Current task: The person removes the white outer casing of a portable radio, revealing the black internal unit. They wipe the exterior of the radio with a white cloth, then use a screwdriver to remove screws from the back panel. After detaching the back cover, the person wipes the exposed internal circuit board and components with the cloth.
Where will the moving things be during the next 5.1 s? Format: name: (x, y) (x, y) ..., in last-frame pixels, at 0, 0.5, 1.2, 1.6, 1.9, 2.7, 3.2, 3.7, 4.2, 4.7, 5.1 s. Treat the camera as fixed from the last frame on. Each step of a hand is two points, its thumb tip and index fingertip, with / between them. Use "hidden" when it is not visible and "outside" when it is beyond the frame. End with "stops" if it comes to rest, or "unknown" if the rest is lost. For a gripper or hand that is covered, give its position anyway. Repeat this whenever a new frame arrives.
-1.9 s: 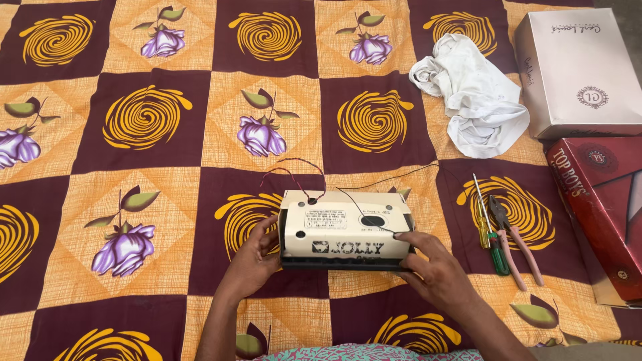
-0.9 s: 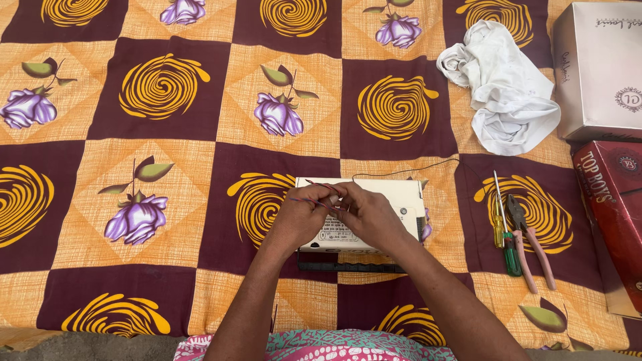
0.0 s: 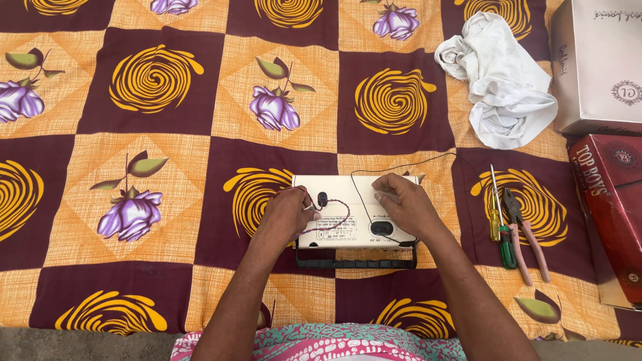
cream-white radio casing: (355, 211) (348, 212) (353, 215) (355, 217) (355, 221) (359, 205) (356, 201) (357, 195) (363, 178) (362, 172) (364, 167)
black portable radio: (355, 255) (351, 254) (354, 257) (357, 230) (357, 230) (357, 224) (351, 206) (353, 182) (363, 167) stops
left hand: (319, 218)/(306, 208) (311, 220)/(306, 216) (313, 219)/(316, 208) (313, 232)/(310, 236) (315, 246)/(306, 247) (309, 231)/(295, 223) (309, 209)/(300, 203) (310, 177)/(301, 178) (313, 164)/(305, 160) (322, 168)/(305, 150) (320, 170)/(304, 161)
right hand: (376, 194)/(377, 187) (395, 188)/(386, 185) (395, 224)/(401, 215) (404, 256)/(409, 249) (402, 260)/(408, 252) (393, 224)/(392, 209) (379, 189)/(385, 171) (390, 178)/(397, 154) (415, 174)/(421, 143) (415, 178)/(431, 130) (423, 145)/(419, 130)

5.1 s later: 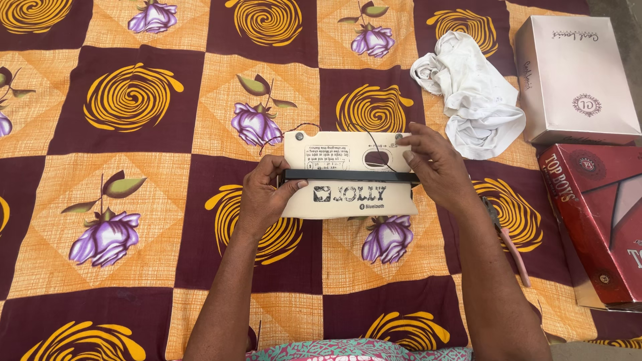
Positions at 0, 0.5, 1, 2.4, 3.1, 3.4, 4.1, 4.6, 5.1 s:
cream-white radio casing: (349, 178) (344, 177) (349, 176) (347, 199) (341, 199) (348, 202) (349, 253) (350, 242) (358, 251)
black portable radio: (349, 176) (346, 175) (351, 176) (352, 179) (346, 171) (351, 171) (353, 198) (337, 203) (342, 204)
left hand: (306, 182)/(290, 174) (303, 182)/(289, 176) (304, 184)/(290, 176) (304, 173)/(292, 166) (303, 165)/(290, 164) (304, 162)/(292, 163) (308, 176)/(294, 171) (309, 199)/(292, 187) (298, 235)/(287, 173)
right hand: (404, 154)/(400, 141) (432, 145)/(430, 145) (476, 141)/(478, 133) (382, 165)/(371, 161) (370, 219)/(380, 195) (378, 239)/(379, 216) (390, 265)/(386, 230) (354, 218)/(365, 197) (368, 213)/(374, 193)

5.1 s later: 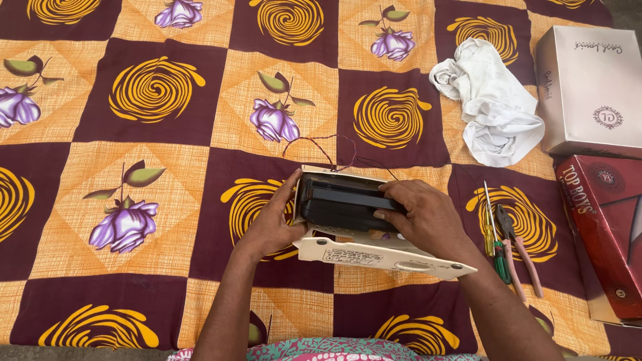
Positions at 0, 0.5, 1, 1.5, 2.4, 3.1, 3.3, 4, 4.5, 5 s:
cream-white radio casing: (366, 251) (380, 254) (372, 226) (370, 226) (372, 211) (368, 188) (369, 188) (374, 185) (290, 168) (228, 148)
black portable radio: (353, 204) (364, 214) (367, 204) (365, 204) (381, 209) (378, 205) (380, 203) (437, 188) (455, 207) (553, 209)
left hand: (307, 232)/(299, 171) (323, 240)/(321, 181) (316, 237)/(314, 194) (316, 249)/(309, 194) (308, 220)/(306, 189) (383, 235)/(367, 211) (398, 227)/(383, 213) (341, 233)/(336, 229) (249, 200)/(248, 183) (212, 178)/(208, 169)
right hand: (378, 214)/(385, 194) (391, 227)/(401, 213) (437, 249)/(441, 209) (439, 251)/(432, 228) (440, 242)/(436, 218) (433, 196)/(425, 187) (432, 199)/(427, 187) (484, 188)/(475, 197) (539, 208)/(526, 212) (640, 219)/(619, 219)

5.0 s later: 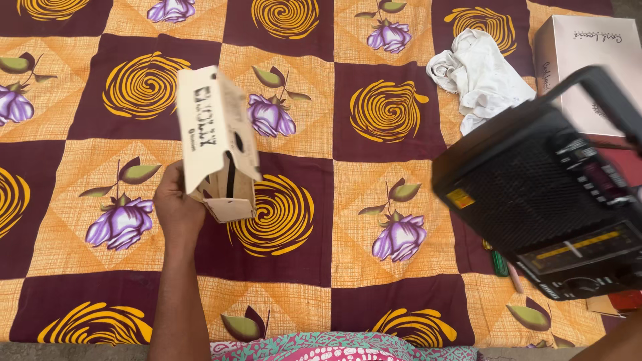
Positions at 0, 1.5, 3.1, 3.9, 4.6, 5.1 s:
cream-white radio casing: (218, 142) (135, 141) stops
black portable radio: (542, 201) (366, 195) (354, 188) (351, 189) stops
white cloth: (481, 78) (481, 78) (560, 178) (435, 219) (431, 197) (429, 201)
left hand: (202, 173)/(198, 164) (332, 205)/(313, 168) (315, 187)/(311, 172) (311, 188)/(310, 176) stops
right hand: (625, 209)/(605, 210) (413, 172)/(412, 167) outside (393, 271)/(394, 254) (411, 171)/(409, 156) (379, 226)/(383, 201)

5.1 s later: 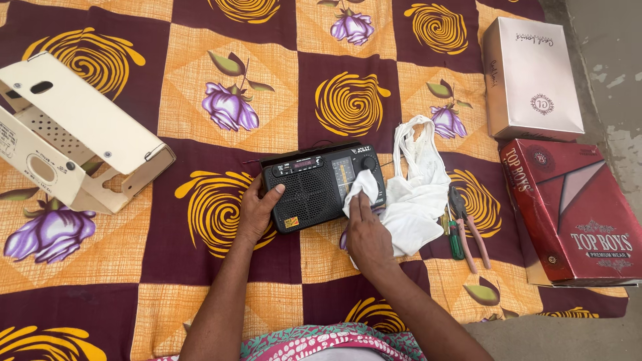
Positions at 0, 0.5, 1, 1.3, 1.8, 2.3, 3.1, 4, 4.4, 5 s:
black portable radio: (323, 188) (324, 187) (325, 187) (328, 187) (319, 170) (315, 200) (328, 208) (331, 203) stops
white cloth: (406, 199) (400, 202) (397, 201) (385, 209) (409, 203) (425, 206) (406, 93) stops
left hand: (283, 187)/(280, 172) (282, 186)/(281, 172) (279, 186)/(280, 173) (280, 188)/(280, 172) (291, 209)/(270, 159) (267, 245)/(271, 222) (271, 246)/(287, 225) (285, 178)/(278, 174) (267, 184)/(266, 183) (288, 190)/(274, 172)
right hand: (355, 222)/(359, 196) (357, 202)/(354, 187) (323, 204)/(324, 183) (300, 233)/(298, 210) (403, 238)/(399, 225) (433, 215)/(436, 197) (387, 192)/(376, 189) (430, 177)/(431, 170) (414, 197)/(418, 195) (389, 207)/(384, 193)

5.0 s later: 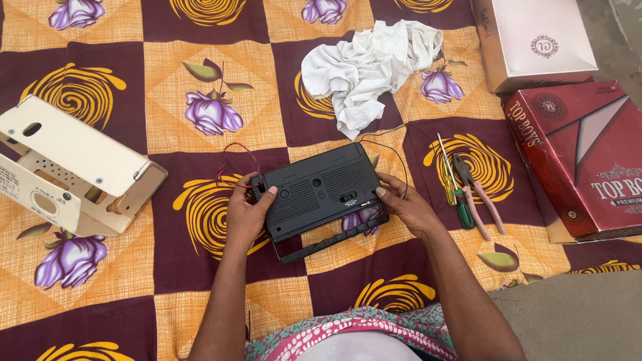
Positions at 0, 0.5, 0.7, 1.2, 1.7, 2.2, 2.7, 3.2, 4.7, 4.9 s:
black portable radio: (320, 192) (324, 196) (329, 205) (343, 204) (341, 202) (344, 198) (338, 199) (333, 201) (343, 204) (346, 205)
green-handled screwdriver: (456, 189) (456, 189) (456, 189) (456, 189) (456, 189) (456, 189) (456, 189) (456, 189) (495, 155) (483, 143)
left hand: (275, 188)/(260, 173) (297, 240)/(271, 229) (317, 261)/(292, 243) (307, 221)/(305, 208) (301, 154)/(292, 155) (307, 221)/(296, 205) (275, 194)/(274, 185) (278, 203)/(269, 187) (297, 214)/(283, 191) (301, 218)/(284, 195)
right hand: (381, 189)/(377, 176) (369, 148)/(361, 145) (356, 149)/(350, 147) (396, 191)/(404, 185) (384, 244)/(386, 220) (386, 166)/(380, 148) (388, 174)/(380, 156) (467, 168)/(471, 158) (509, 163)/(524, 152) (491, 146)/(502, 139)

